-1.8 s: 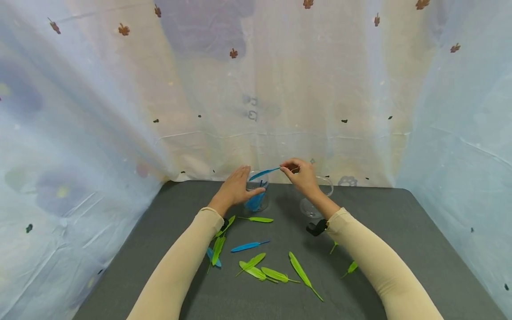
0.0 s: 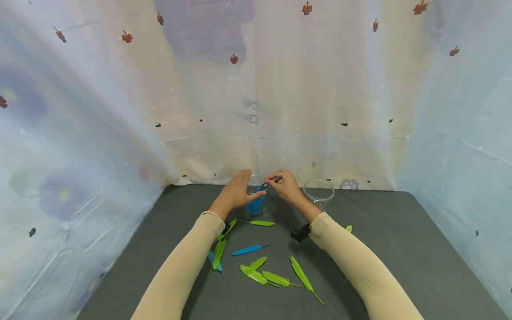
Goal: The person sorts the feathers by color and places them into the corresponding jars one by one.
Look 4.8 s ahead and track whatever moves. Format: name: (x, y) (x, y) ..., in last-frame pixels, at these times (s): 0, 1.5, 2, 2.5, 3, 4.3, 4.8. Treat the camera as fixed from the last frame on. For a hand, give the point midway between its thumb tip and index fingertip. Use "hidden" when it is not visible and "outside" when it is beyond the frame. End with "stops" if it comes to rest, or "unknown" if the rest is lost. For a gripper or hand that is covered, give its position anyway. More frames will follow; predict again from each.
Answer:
right hand: (262, 182) (273, 190) (274, 208) (271, 230) (267, 243) (267, 249) (270, 243)

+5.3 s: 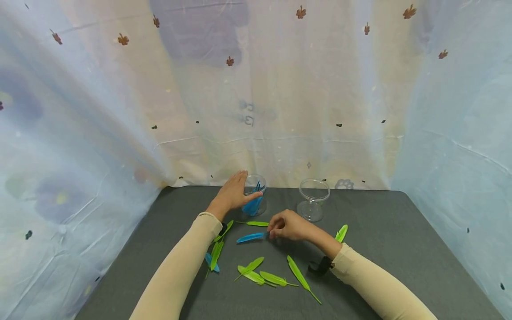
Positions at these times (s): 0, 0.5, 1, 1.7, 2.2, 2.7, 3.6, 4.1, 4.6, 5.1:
blue feather: (252, 237) (261, 231) (272, 222) (278, 206) (280, 189) (278, 176) (259, 184) (253, 188) (254, 195) (254, 199)
right hand: (267, 235) (274, 222) (284, 213) (291, 200) (292, 185) (289, 173) (269, 176) (262, 181) stops

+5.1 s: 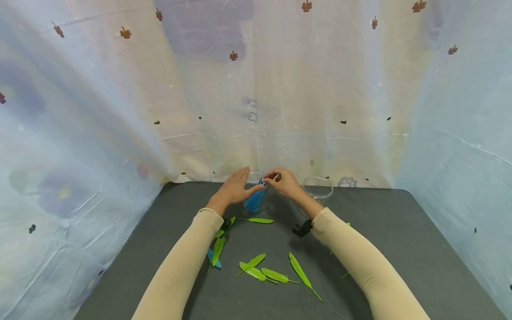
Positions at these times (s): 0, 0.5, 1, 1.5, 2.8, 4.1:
blue feather: hidden (214, 218) (214, 218) (214, 218) (209, 221) (211, 203)
left hand: (252, 176) (239, 166) (218, 180) (205, 206) (193, 237) (191, 213)

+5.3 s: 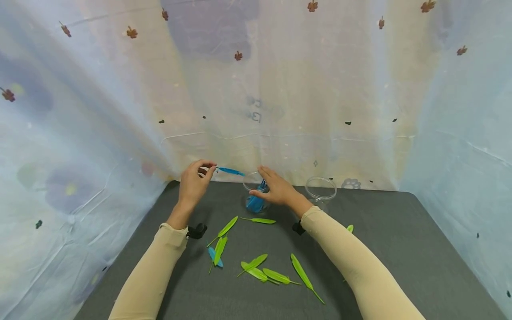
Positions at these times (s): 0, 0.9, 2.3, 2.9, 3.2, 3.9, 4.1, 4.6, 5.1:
blue feather: (230, 171) (248, 179) hidden hidden hidden hidden hidden hidden hidden
left hand: (212, 166) (235, 173) (233, 179) (217, 202) (211, 216) (204, 240) (203, 242) stops

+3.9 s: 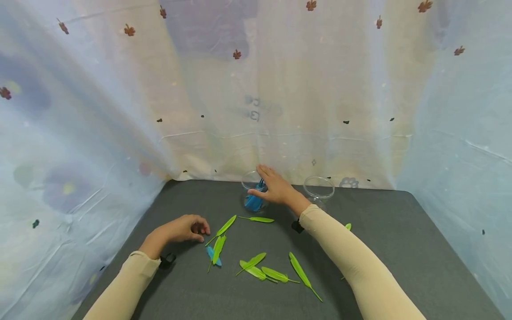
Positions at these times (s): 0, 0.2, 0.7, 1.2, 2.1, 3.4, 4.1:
light blue feather: (213, 255) (213, 255) (214, 255) (219, 251) (229, 235) (233, 185) (238, 174)
green feather: (218, 249) (218, 249) (218, 249) (223, 245) (233, 228) (237, 235) (237, 235)
left hand: (202, 239) (202, 241) (202, 244) (202, 245) (207, 234) (210, 183) (220, 172)

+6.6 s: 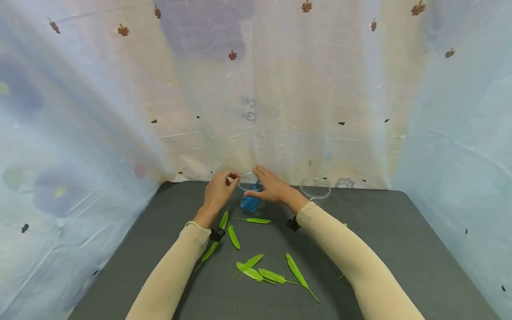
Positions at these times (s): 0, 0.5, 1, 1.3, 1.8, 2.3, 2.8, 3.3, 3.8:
left hand: (236, 179) (232, 190) (231, 205) (225, 213) (216, 222) (210, 237) (213, 243) stops

